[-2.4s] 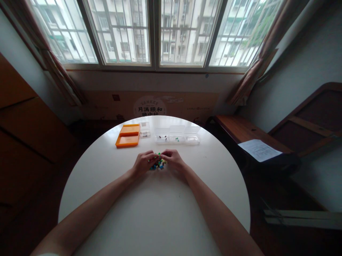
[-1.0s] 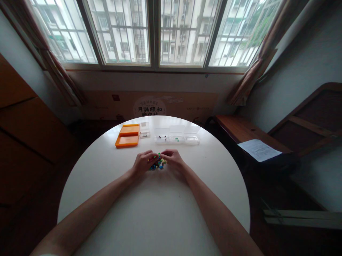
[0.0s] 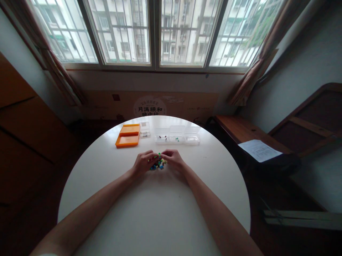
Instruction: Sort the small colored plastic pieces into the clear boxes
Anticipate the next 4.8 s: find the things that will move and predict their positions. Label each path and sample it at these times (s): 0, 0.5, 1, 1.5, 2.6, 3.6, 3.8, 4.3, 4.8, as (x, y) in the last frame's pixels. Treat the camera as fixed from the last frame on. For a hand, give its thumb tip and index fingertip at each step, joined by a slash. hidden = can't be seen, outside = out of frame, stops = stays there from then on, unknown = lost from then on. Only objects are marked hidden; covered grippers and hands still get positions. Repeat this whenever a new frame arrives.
small green plastic piece: (159, 154) (159, 154) (159, 154) (160, 154) (159, 155) (169, 146) (178, 141) stops
left hand: (158, 159)/(159, 158) (158, 159)/(159, 158) (159, 159)/(159, 159) (158, 159)/(159, 158) (158, 158)/(159, 157) (148, 147)/(149, 150) stops
right hand: (160, 156)/(160, 156) (160, 156)/(160, 157) (160, 156)/(160, 156) (160, 156)/(160, 156) (160, 157)/(160, 156) (169, 147)/(169, 147) (179, 140)/(179, 141) (181, 138)/(181, 136) (165, 154)/(162, 153)

